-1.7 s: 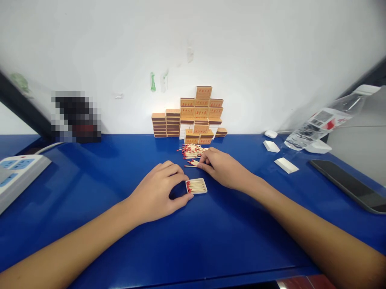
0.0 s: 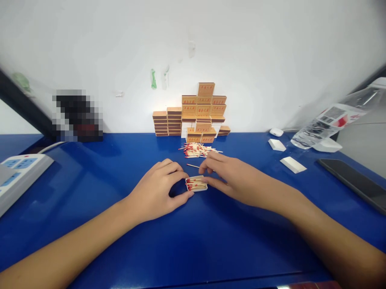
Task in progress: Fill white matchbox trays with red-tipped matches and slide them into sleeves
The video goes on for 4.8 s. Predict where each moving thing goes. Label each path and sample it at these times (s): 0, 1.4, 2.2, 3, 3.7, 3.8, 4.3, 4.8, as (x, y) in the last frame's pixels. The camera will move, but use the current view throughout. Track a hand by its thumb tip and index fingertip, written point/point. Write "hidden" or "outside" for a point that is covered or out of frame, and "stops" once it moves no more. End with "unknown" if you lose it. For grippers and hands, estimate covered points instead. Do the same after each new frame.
right hand: (202, 178)/(203, 177) (204, 177)/(208, 183) (202, 181)/(200, 185) (199, 183)/(203, 186) (202, 178)/(204, 182) (202, 179)/(203, 183) (198, 182)/(195, 186) (200, 181)/(196, 185)

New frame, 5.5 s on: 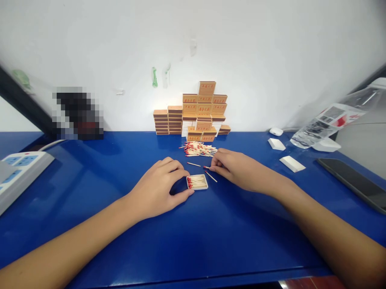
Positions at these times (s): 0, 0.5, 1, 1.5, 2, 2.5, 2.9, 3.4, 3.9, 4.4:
white matchbox tray: (197, 182) (196, 182) (197, 181) (196, 183) (199, 183) (197, 181) (195, 182) (196, 181) (199, 171) (202, 168)
orange matchbox sleeve: hidden hidden hidden hidden hidden hidden hidden (160, 181) (178, 170) (182, 171)
single red-tipped match: (194, 165) (194, 165) (194, 165) (194, 165) (194, 164) (197, 177) hidden hidden hidden hidden
single red-tipped match: (209, 168) (197, 179) hidden hidden hidden hidden hidden hidden hidden hidden
single red-tipped match: (211, 177) (210, 175) (209, 174) (196, 179) hidden hidden hidden hidden hidden hidden
left hand: (192, 190)/(192, 178) (192, 189)/(191, 179) (191, 189)/(191, 178) (193, 190)/(192, 180) (193, 191)/(193, 180) (192, 188)/(191, 178) (193, 189)/(191, 177) (163, 193)/(152, 178) (176, 181)/(179, 168) (181, 181)/(184, 166)
right hand: (210, 166)/(216, 171) (202, 181)/(203, 184) (208, 174)/(214, 176) (200, 176)/(202, 180) (198, 162)/(201, 166) (200, 175)/(198, 179) (198, 178)/(194, 182) (198, 191)/(196, 176) (204, 181)/(198, 170) (205, 178)/(197, 164)

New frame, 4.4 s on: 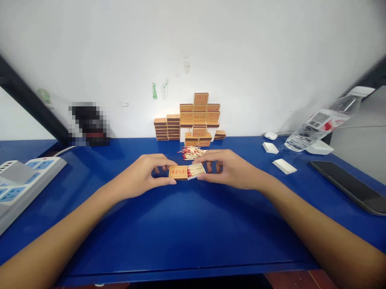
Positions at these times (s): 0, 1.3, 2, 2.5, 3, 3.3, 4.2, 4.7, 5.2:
orange matchbox sleeve: (178, 173) (181, 160) (153, 118) (159, 115) stops
white matchbox tray: (284, 166) (284, 166) (284, 166) (284, 166) (282, 163) (226, 167) (186, 176) stops
left hand: (177, 182)/(180, 168) (180, 170)/(179, 151) (153, 121)/(151, 115) (161, 117)/(157, 114) (175, 151)/(173, 151) (185, 174)/(185, 164) (185, 185)/(187, 175) (187, 186)/(190, 177) (186, 183)/(189, 174)
right hand: (199, 179)/(192, 167) (186, 174)/(183, 147) (202, 160)/(197, 155) (218, 140)/(216, 143) (269, 159)/(283, 157) (222, 171)/(218, 159) (196, 162)/(196, 155) (198, 159)/(200, 157) (201, 157)/(204, 158)

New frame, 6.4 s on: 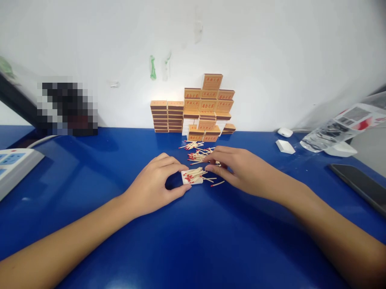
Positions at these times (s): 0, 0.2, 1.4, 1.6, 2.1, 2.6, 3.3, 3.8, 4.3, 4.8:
white matchbox tray: (192, 177) (193, 176) (192, 178) (192, 177) (191, 179) (192, 180) (191, 180) (194, 183) (187, 169) (189, 172)
small bunch of red-tipped matches: (217, 184) (217, 184) (217, 184) (217, 184) (217, 184) (217, 184) (217, 184) (217, 184) (217, 184) (210, 186)
left hand: (190, 185)/(191, 173) (190, 185)/(192, 173) (190, 184)/(191, 173) (191, 185)/(192, 173) (190, 185)/(192, 172) (190, 186)/(192, 173) (191, 186)/(193, 172) (192, 190)/(195, 174) (186, 173)/(185, 161) (186, 176)/(186, 163)
right hand: (207, 168)/(202, 167) (202, 173)/(199, 177) (204, 173)/(204, 175) (203, 173)/(204, 177) (207, 174)/(206, 178) (207, 176)/(205, 181) (203, 176)/(202, 179) (202, 179)/(200, 182) (216, 185)/(217, 180) (219, 185)/(222, 190)

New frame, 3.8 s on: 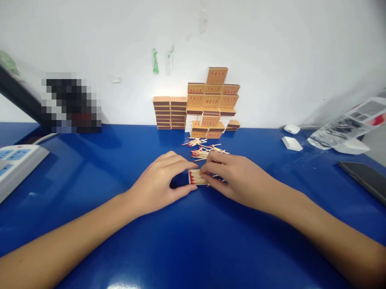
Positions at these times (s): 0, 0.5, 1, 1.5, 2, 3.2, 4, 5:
white matchbox tray: (198, 177) (191, 164) (192, 166) (193, 166) (194, 168) (201, 182) stops
small bunch of red-tipped matches: (210, 183) (210, 183) (214, 183) (212, 183) (213, 178) (201, 180) hidden hidden
left hand: (196, 186)/(199, 169) (189, 169)/(188, 157) (189, 172)/(190, 158) (190, 173)/(191, 158) (191, 175)/(192, 160) (198, 191)/(201, 167) (196, 186)/(200, 166) (198, 189)/(202, 168)
right hand: (205, 175)/(203, 178) (220, 181)/(221, 176) (223, 181)/(227, 187) (215, 179)/(221, 184) (216, 175)/(220, 179) (207, 174)/(208, 177) (224, 164)/(226, 161) (221, 166)/(229, 167)

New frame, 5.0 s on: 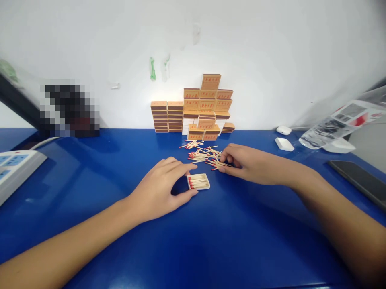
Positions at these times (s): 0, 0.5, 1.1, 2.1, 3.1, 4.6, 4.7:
small bunch of red-tipped matches: (218, 165) (216, 167) (214, 168) (201, 185) stops
left hand: (196, 190)/(199, 169) (196, 191)/(200, 170) (196, 192)/(200, 170) (198, 195)/(200, 171) (197, 193)/(196, 182) stops
right hand: (217, 167)/(226, 168) (218, 169)/(227, 170) (216, 170)/(226, 173) (206, 183)/(206, 182) (206, 180)/(211, 185) (208, 181)/(208, 181) (207, 178)/(200, 172)

